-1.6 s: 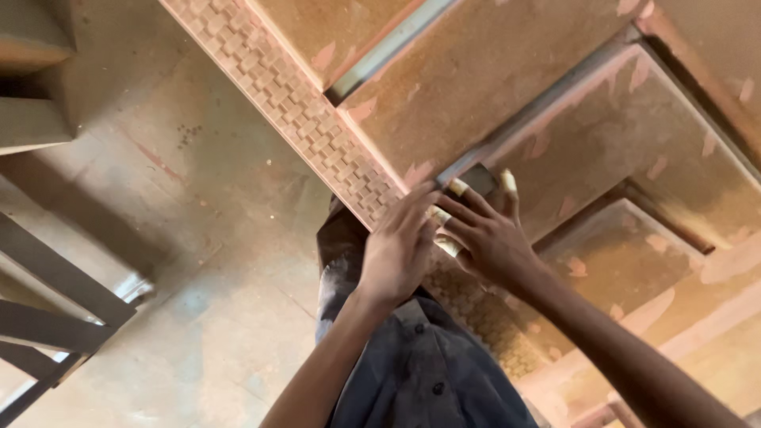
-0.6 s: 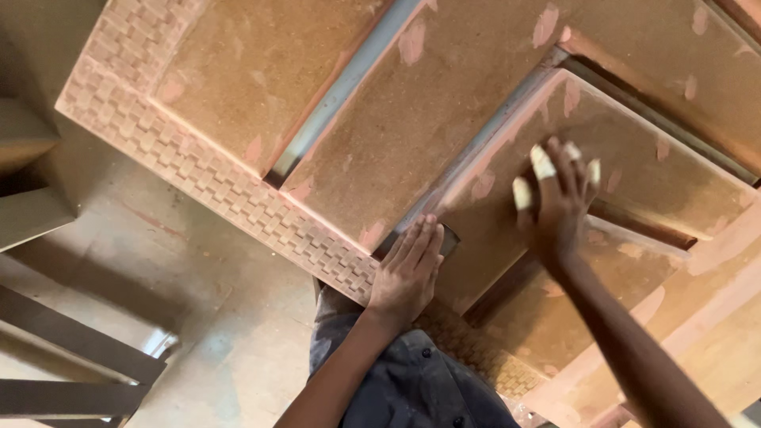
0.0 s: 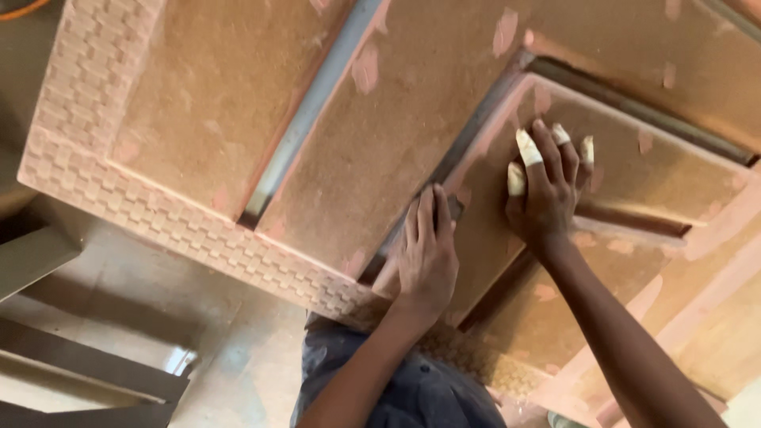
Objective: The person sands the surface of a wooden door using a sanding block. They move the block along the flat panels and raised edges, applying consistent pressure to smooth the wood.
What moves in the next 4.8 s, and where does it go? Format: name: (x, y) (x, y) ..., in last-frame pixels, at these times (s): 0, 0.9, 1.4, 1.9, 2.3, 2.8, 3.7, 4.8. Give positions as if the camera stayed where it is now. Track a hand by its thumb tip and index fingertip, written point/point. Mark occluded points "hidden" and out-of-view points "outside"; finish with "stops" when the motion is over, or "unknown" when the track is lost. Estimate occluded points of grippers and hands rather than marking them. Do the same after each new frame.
dark gray sanding block: (447, 209) (453, 191) (453, 192) (453, 194) (453, 195) (441, 209) (505, 121) (533, 98)
left hand: (448, 227)/(434, 191) (445, 227)/(455, 184) (468, 192)/(489, 136) (504, 164)/(504, 106) (443, 234)/(448, 190) (436, 244)/(440, 207) (504, 138)/(517, 90) (540, 122)/(552, 73)
right hand: (516, 165)/(523, 135) (522, 158)/(528, 131) (525, 158)/(528, 133) (546, 159)/(564, 130) (546, 154)/(564, 124) (544, 161)/(564, 131) (541, 151)/(565, 124) (546, 149)/(568, 122)

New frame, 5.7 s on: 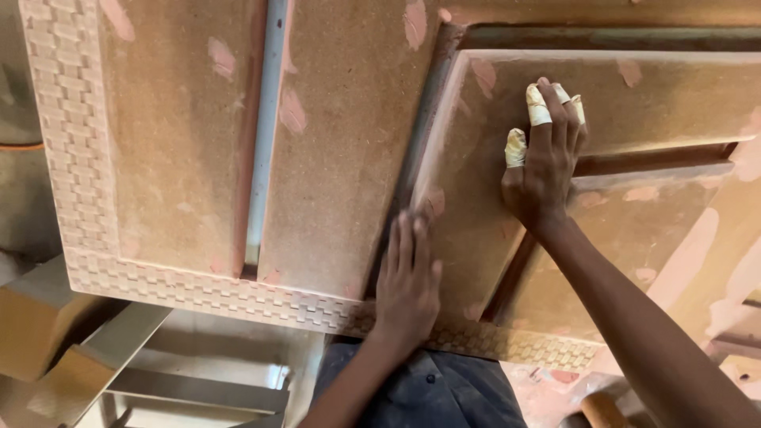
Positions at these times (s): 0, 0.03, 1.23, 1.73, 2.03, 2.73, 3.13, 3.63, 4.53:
dark gray sanding block: (416, 220) (417, 218) (448, 142) (406, 264) (413, 221) (405, 266) (385, 234) hidden hidden
left hand: (439, 255)/(420, 212) (443, 245)/(424, 200) (468, 190)/(447, 145) (423, 307)/(406, 272) (429, 272)/(409, 243) (395, 266)/(403, 265) (384, 100)/(389, 54) outside outside
right hand: (517, 128)/(536, 85) (517, 129)/(535, 86) (522, 125)/(535, 89) (533, 127)/(544, 90) (526, 124)/(540, 88) (412, 283)/(427, 249) (375, 264)/(389, 241) (373, 178)/(407, 164) (369, 150)/(392, 135)

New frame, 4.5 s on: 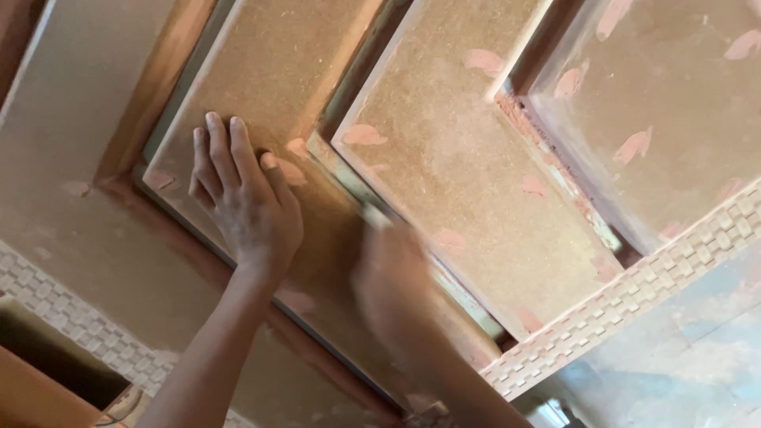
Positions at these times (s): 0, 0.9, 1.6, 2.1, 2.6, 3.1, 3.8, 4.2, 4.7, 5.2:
dark gray sanding block: hidden (466, 314) (301, 157) (307, 157) (312, 163) (316, 175) (453, 315) (411, 279) (436, 309) (466, 322)
left hand: (265, 162)/(232, 123) (268, 164)/(229, 124) (261, 162)/(228, 120) (250, 167)/(235, 126) (236, 171)/(248, 132) (240, 192)/(257, 142) (349, 264)/(366, 219) (468, 372)/(472, 324) (488, 393)/(489, 340) (516, 381)/(509, 333)
right hand: (371, 262)/(374, 233) (482, 366)/(482, 345) (315, 223)/(322, 174) (316, 219)/(319, 165) (296, 212)/(318, 181) (281, 235)/(309, 176) (404, 341)/(458, 303) (364, 333)/(396, 297) (552, 352)/(588, 337) (577, 262)/(624, 250)

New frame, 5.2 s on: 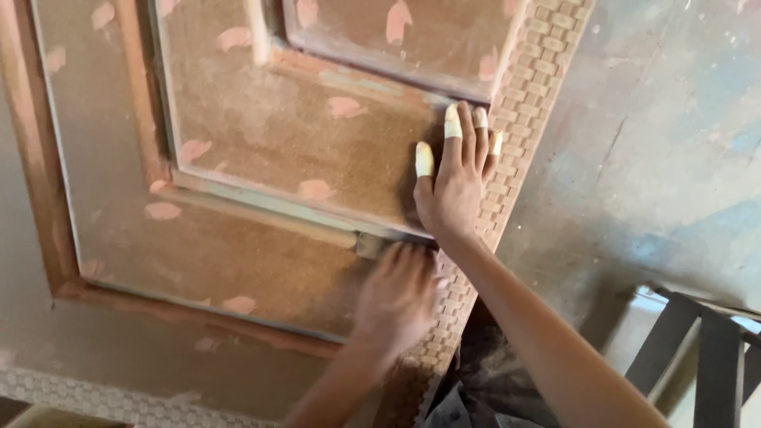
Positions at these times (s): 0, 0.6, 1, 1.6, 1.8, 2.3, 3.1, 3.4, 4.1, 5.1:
dark gray sanding block: (376, 247) (377, 242) (375, 242) (377, 246) (377, 245) (368, 243) (252, 215) (268, 215) (198, 202) (132, 188)
left hand: (442, 273)/(422, 237) (445, 281)/(432, 249) (443, 291)/(433, 262) (426, 282)/(429, 249) (424, 287)/(429, 262) (448, 290)/(432, 248) (325, 251)/(306, 210) (320, 257)/(312, 210) (165, 225)/(175, 197) (146, 205)/(115, 179)
right hand: (425, 145)/(456, 110) (428, 148)/(457, 111) (425, 148)/(454, 110) (426, 146)/(454, 109) (424, 147)/(451, 111) (425, 144)/(456, 106) (423, 145)/(451, 109) (423, 144)/(450, 107) (418, 143)/(445, 106) (379, 147)/(404, 92)

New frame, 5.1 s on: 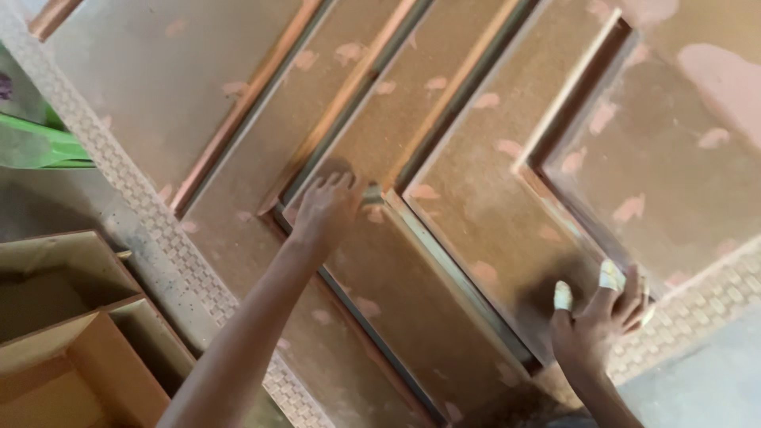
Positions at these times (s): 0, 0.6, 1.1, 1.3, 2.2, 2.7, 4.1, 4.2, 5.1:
dark gray sanding block: (367, 193) (376, 192) (380, 204) (379, 205) (375, 195) (372, 199) (382, 199) (389, 198) (337, 178)
left hand: (368, 209)/(362, 180) (380, 211)/(365, 176) (378, 226)/(373, 190) (373, 222)/(372, 191) (360, 209)/(372, 183) (365, 209)/(379, 191) (367, 213)/(375, 199) (364, 203)/(382, 191) (329, 197)/(331, 181)
right hand: (561, 283)/(609, 262) (446, 153)/(466, 115) (445, 153)/(464, 116) (446, 154)/(466, 116) (446, 158)/(468, 120) (449, 159)/(469, 117) (450, 154)/(471, 116) (451, 164)/(471, 120) (447, 153)/(467, 119)

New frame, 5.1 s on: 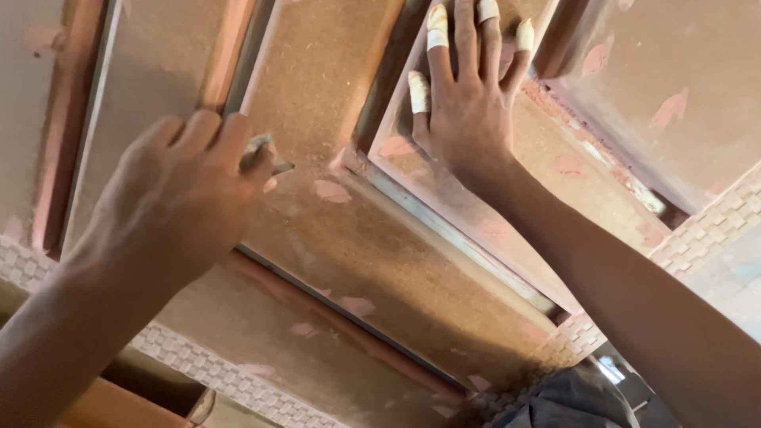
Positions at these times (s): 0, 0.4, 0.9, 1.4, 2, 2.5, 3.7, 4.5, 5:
dark gray sanding block: (264, 157) (354, 166) (357, 169) (361, 173) (358, 168) (355, 165) hidden (331, 171) (318, 166)
left hand: (259, 190)/(257, 163) (324, 207)/(319, 204) (333, 193)/(318, 187) (339, 179)/(330, 177) (343, 199)/(325, 191) (332, 189)/(327, 179) (336, 202)/(314, 188) (345, 198)/(308, 180) (346, 200)/(288, 170)
right hand: (415, 83)/(437, 23) (421, 101)/(438, 42) (408, 112)/(434, 45) (406, 92)/(434, 47) (409, 110)/(432, 35) (407, 98)/(431, 48) (407, 105)/(433, 62) (405, 96)/(438, 28) (406, 94)/(438, 31)

